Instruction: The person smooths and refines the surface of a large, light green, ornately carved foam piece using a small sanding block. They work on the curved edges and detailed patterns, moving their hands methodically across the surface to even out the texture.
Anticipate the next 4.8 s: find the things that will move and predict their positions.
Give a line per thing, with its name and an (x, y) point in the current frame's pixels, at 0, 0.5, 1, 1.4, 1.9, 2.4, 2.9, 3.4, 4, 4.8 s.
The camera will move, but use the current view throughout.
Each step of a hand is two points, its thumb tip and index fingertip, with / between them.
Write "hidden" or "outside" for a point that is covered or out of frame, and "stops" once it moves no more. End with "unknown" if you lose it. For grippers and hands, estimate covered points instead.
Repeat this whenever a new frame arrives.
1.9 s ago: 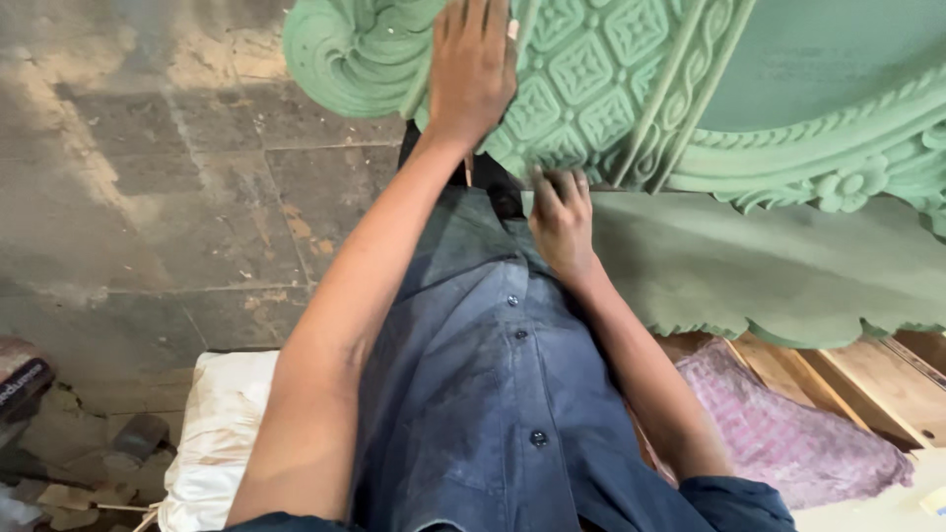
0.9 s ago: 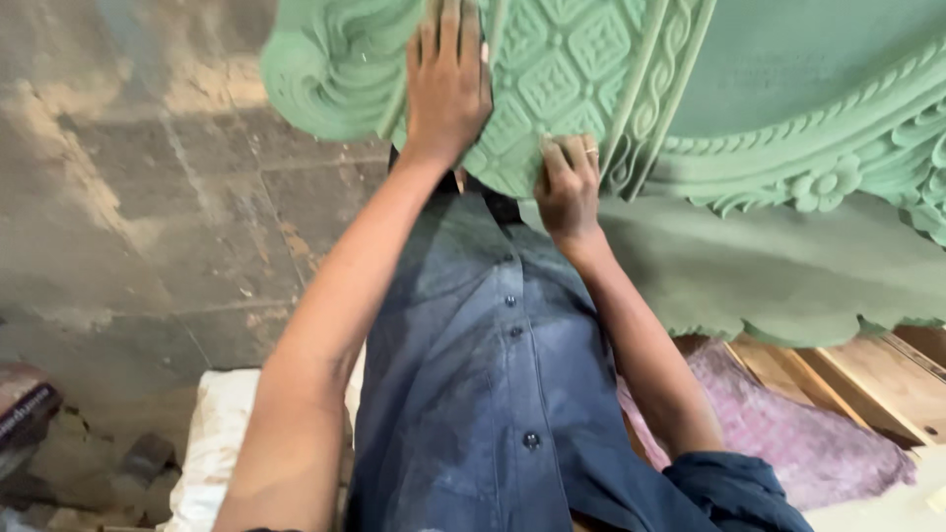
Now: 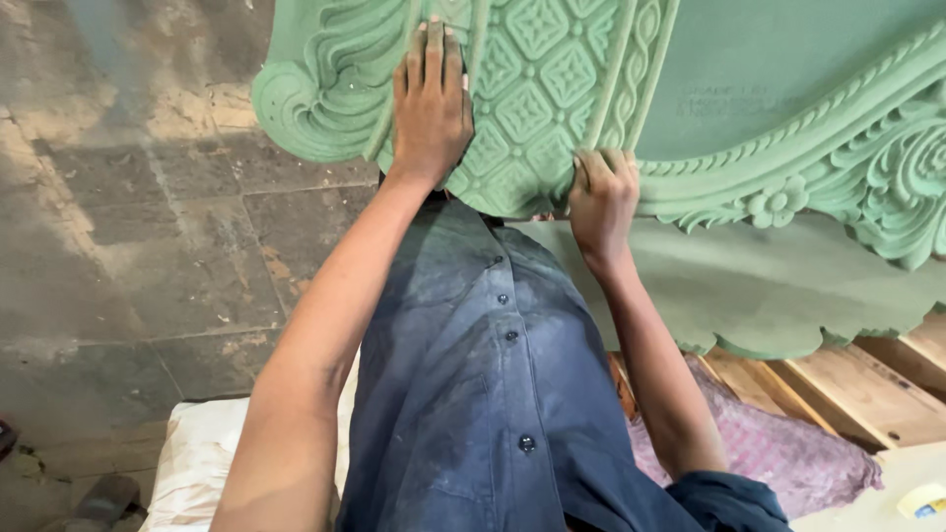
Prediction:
small sanding block: (578, 157) (571, 139) (589, 150) (546, 98) (540, 85) (504, 49) (492, 36) (477, 11) (578, 55) (587, 62)
right hand: (578, 164)/(577, 157) (569, 145)/(567, 137) (590, 151)/(588, 139) (543, 97)/(535, 83) (543, 93)/(537, 80) (509, 55)/(504, 37) (496, 45)/(488, 25) (494, 39)/(484, 20) (580, 55)/(578, 45) (583, 53)/(581, 43)

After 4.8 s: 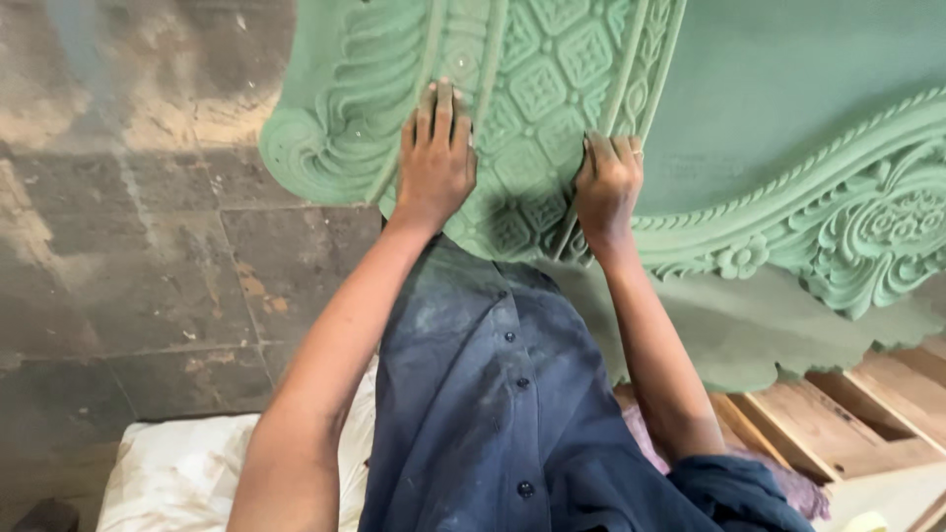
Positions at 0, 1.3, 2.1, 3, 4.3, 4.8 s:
small sanding block: (588, 140) (550, 53) (576, 91) (539, 16) outside outside
left hand: (465, 147)/(459, 104) (468, 141)/(461, 92) (471, 141)/(461, 89) (470, 145)/(462, 92) outside outside
right hand: (585, 132)/(583, 124) (558, 85)/(559, 72) (570, 86)/(568, 71) (536, 32)/(529, 13) outside outside

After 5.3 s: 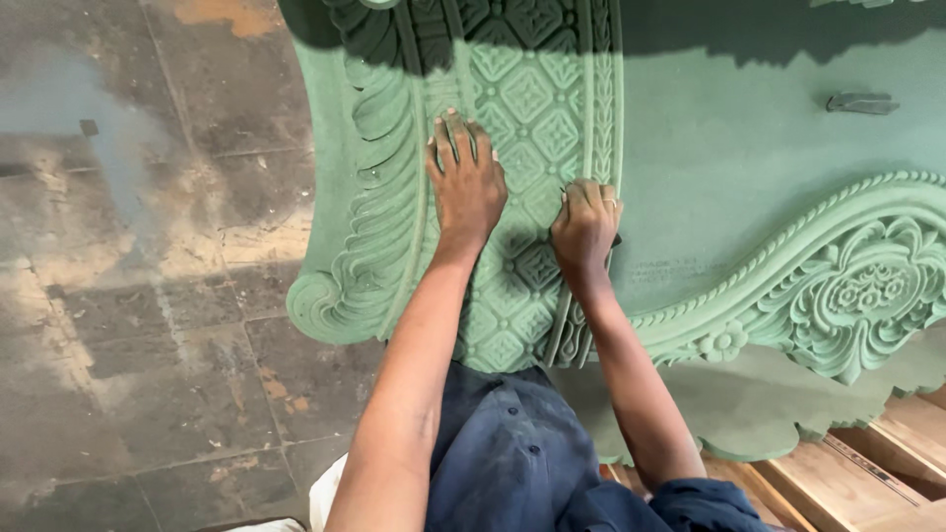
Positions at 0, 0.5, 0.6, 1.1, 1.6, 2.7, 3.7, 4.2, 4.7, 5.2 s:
small sanding block: (566, 192) (569, 193) (572, 192) (566, 173) (575, 192) (499, 115) (487, 94) (493, 96) (469, 59) (468, 59)
right hand: (566, 195)/(565, 187) (566, 197)/(563, 189) (568, 201)/(562, 191) (570, 199)/(564, 188) (573, 207)/(568, 200) (500, 119)/(498, 114) (501, 122)/(495, 113) (491, 101)/(488, 95) (477, 85)/(472, 78) (463, 67)/(470, 64)

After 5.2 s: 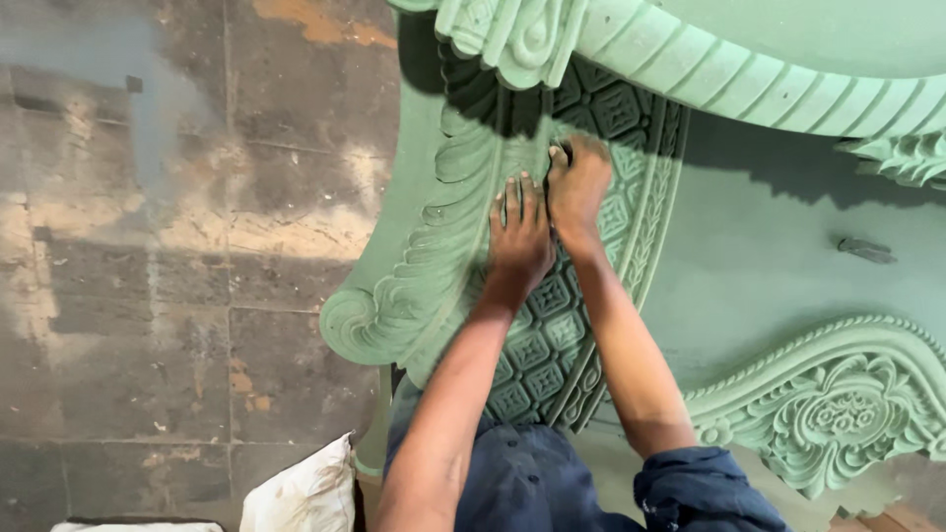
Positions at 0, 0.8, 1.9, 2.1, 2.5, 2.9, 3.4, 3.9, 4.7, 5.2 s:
small sanding block: (562, 149) (556, 150) (619, 182) (623, 158) (628, 186) (615, 139) (607, 142) (625, 183) (651, 246) (644, 254)
left hand: (549, 230)/(536, 189) (548, 232)/(538, 188) (557, 221)/(543, 185) (556, 224)/(545, 187) (556, 224)/(545, 185) (559, 227)/(547, 190) (565, 237)/(554, 199) (567, 233)/(555, 200) (571, 238)/(559, 202) (555, 240)/(537, 208)
right hand: (555, 155)/(562, 155) (559, 158)/(556, 155) (622, 180)/(620, 174) (622, 173)/(622, 168) (625, 177)/(625, 167) (611, 143)/(611, 137) (612, 155)/(608, 139) (602, 155)/(601, 127) (641, 258)/(643, 241) (624, 276)/(632, 258)

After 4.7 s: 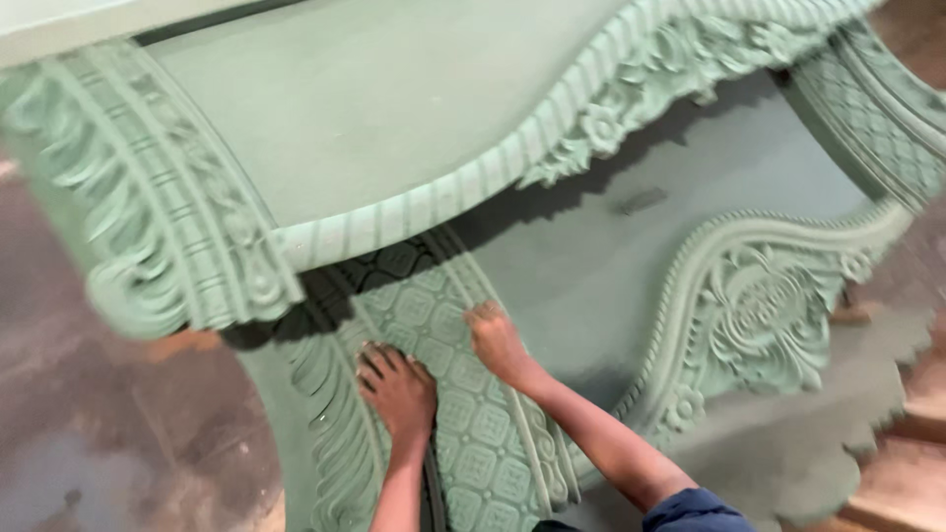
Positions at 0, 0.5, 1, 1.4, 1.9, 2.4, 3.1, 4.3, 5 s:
small sanding block: (471, 315) (474, 322) (469, 313) (466, 303) (477, 310) (487, 317) (445, 283) (441, 285) hidden
left hand: (409, 359)/(378, 342) (406, 364)/(374, 354) (396, 360)/(369, 359) (404, 359)/(373, 355) (400, 349)/(367, 338) (403, 343)/(369, 328) stops
right hand: (473, 328)/(462, 316) (474, 349)/(468, 333) (472, 342)/(466, 325) (466, 333)/(461, 317) (472, 334)/(467, 310) (489, 321)/(485, 311) (462, 301)/(452, 289) (445, 290)/(442, 284) (360, 246)/(352, 226)

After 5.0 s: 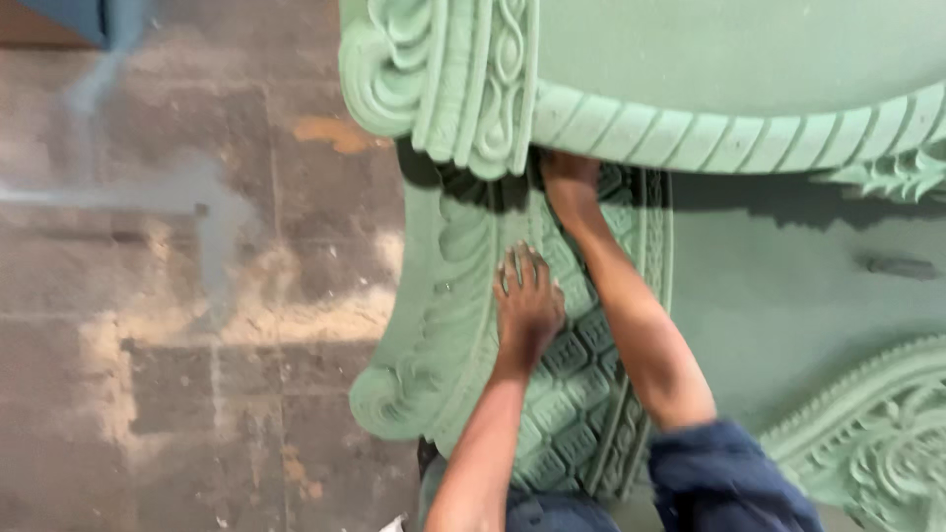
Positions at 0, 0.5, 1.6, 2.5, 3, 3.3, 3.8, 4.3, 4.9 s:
left hand: (554, 280)/(533, 246) (552, 277)/(531, 242) (528, 180)/(519, 151) (514, 157)/(504, 123) (524, 163)/(504, 130) (526, 161)/(504, 122) (522, 158)/(503, 115) (522, 161)/(504, 123) (515, 155)/(498, 127)
right hand: (551, 166)/(556, 142) (550, 147)/(552, 136) (533, 122)/(545, 100) (600, 128)/(611, 117) (601, 122)/(610, 113) (603, 128)/(610, 110) (600, 121)/(608, 102) (601, 115)/(605, 107) (594, 114)/(597, 96)

